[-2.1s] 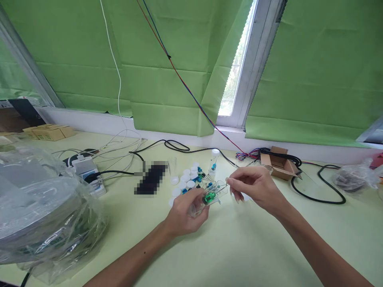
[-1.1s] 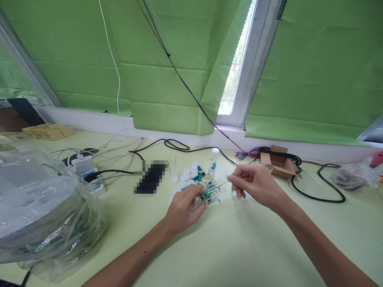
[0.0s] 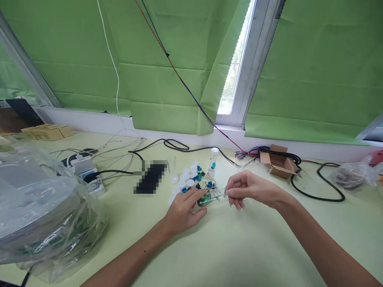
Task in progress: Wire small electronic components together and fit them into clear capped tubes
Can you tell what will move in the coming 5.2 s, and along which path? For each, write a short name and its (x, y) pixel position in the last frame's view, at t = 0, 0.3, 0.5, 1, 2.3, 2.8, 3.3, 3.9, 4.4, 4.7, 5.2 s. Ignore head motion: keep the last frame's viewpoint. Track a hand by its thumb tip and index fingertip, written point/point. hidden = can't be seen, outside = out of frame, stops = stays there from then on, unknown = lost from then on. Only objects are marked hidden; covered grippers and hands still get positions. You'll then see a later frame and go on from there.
green component with metal leads: (203, 201) (203, 205) (203, 206) (203, 207) (206, 202) (206, 201) (206, 203) (206, 203) (207, 202) (210, 201) (214, 197)
thin metal rod: (220, 195) (218, 201) (219, 203) (219, 205) (216, 199) (216, 200) (215, 200) (214, 201) (214, 201) (218, 201) (219, 218)
left hand: (200, 203)/(207, 195) (200, 205)/(209, 199) (201, 207)/(209, 200) (201, 209)/(210, 203) (216, 203)/(211, 203) (217, 203)/(211, 201) (217, 208)/(213, 201) (209, 210)/(208, 190) (205, 216)/(207, 202) (209, 214)/(206, 206) (211, 208)/(211, 200)
right hand: (229, 195)/(230, 199) (227, 202)/(232, 204) (228, 206)/(234, 206) (224, 209)/(236, 208) (223, 200)/(218, 200) (223, 200)/(216, 201) (222, 200)/(219, 204) (222, 200)/(220, 205) (227, 202)/(219, 205) (234, 203)/(225, 205) (235, 216)/(230, 221)

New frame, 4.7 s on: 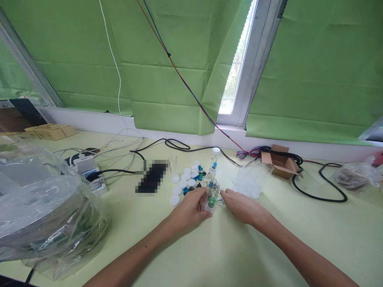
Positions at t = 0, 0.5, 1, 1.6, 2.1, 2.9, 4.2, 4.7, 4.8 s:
clear plastic tube: (209, 202) (214, 199) (215, 197) (215, 197) hidden hidden (208, 188) stops
green component with metal leads: (212, 201) (216, 197) (216, 194) (216, 194) (216, 194) (231, 203) (211, 186) stops
thin metal rod: (219, 201) (220, 218) (211, 222) (205, 221) (205, 221) (204, 227) (227, 181) (225, 180) (222, 176)
left hand: (211, 213)/(207, 206) (213, 207)/(212, 200) (193, 189)/(195, 186) (189, 189)/(190, 191) (201, 193)/(204, 195) (228, 206)/(232, 204) (210, 191)/(209, 185) (213, 196)/(211, 188) (213, 194)/(209, 187)
right hand: (236, 203)/(227, 205) (237, 216)/(231, 221) (224, 222)/(222, 226) (217, 221)/(216, 226) (217, 222)/(214, 226) (223, 232)/(212, 225) (238, 180)/(236, 185) (233, 170)/(232, 175) (233, 168)/(232, 173)

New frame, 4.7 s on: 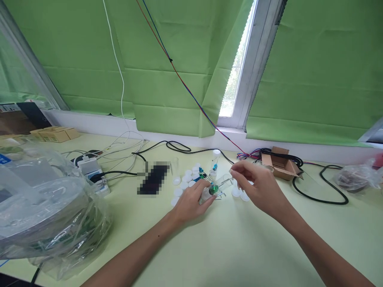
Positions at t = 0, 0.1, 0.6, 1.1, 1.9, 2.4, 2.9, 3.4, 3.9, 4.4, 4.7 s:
clear plastic tube: (209, 192) (210, 191) (212, 189) (213, 199) (215, 200) (219, 200) (215, 201) (215, 203) stops
green component with metal leads: (214, 189) (213, 187) (213, 190) (213, 198) (214, 201) (219, 201) (217, 204) stops
white tube cap: (175, 202) (175, 202) (175, 202) (175, 202) (177, 200) (189, 182) (195, 184) (199, 186) stops
left hand: (214, 197)/(212, 189) (214, 196)/(210, 188) (218, 198)/(212, 190) (196, 188)/(188, 194) (175, 206)/(174, 202) (200, 180)/(199, 173) (201, 177)/(206, 181) (205, 185)/(206, 186) (203, 184)/(205, 187) stops
right hand: (233, 171)/(232, 177) (233, 170)/(233, 175) (215, 184)/(216, 175) (211, 188)/(214, 189) (207, 202)/(210, 204) (211, 199)/(214, 201) (209, 202)/(209, 193) (210, 205)/(208, 198) stops

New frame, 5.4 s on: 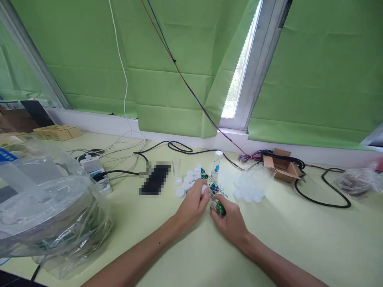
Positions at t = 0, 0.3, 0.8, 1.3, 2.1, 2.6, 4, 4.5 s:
left hand: (207, 187)/(210, 191) (208, 187)/(210, 191) (216, 194)/(208, 195) (212, 192)/(205, 197) (211, 192)/(206, 197) (211, 193)/(206, 198) (210, 192)/(205, 197) (214, 189)/(210, 194)

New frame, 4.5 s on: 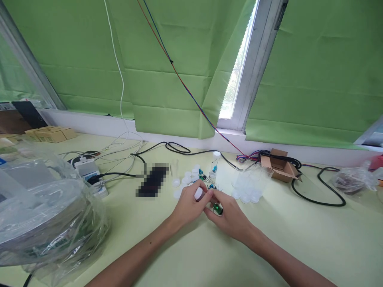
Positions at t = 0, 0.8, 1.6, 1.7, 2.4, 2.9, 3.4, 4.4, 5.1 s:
clear plastic tube: (215, 206) (225, 178) (225, 174) stops
green component with metal leads: (217, 209) hidden (227, 179) stops
white tube cap: (199, 193) (227, 168) (227, 163) stops
left hand: (212, 191)/(208, 196) (209, 200)/(211, 199) (227, 228)/(223, 236) (227, 228)/(222, 236) (227, 229)/(222, 235) (232, 237)/(220, 241) (231, 237)/(220, 242) (210, 196)/(208, 205) (194, 187)/(197, 185)
right hand: (208, 207)/(211, 207) (220, 183)/(219, 161) (225, 172)/(224, 165) (225, 172)/(225, 166) (223, 157)/(220, 152) (204, 193)/(200, 188) (206, 196)/(201, 191) (211, 192)/(208, 194) (210, 186)/(208, 191)

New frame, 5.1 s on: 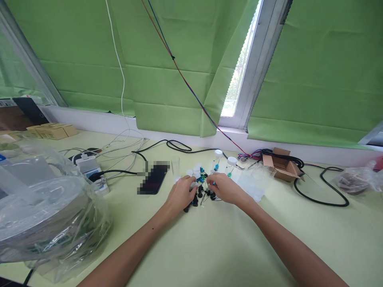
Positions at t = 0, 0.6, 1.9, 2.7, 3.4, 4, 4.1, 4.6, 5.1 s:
clear plastic tube: hidden hidden (211, 199) (216, 207) (218, 209) (218, 210) (218, 210) (219, 210) (222, 202)
left hand: (196, 185)/(198, 184) (195, 186)/(196, 185) (212, 201)/(211, 202) (196, 186)/(198, 189) (196, 188)/(197, 192) (195, 191)/(197, 193) (195, 190)/(196, 192) (197, 183)/(198, 188) (203, 182)/(205, 186)
right hand: (212, 185)/(210, 189) (213, 184)/(211, 189) (221, 180)/(215, 183) (214, 205)/(210, 199) (216, 205)/(208, 203) (216, 206)/(208, 205) (216, 205)/(208, 205) (217, 206)/(209, 205) (222, 198)/(221, 188)

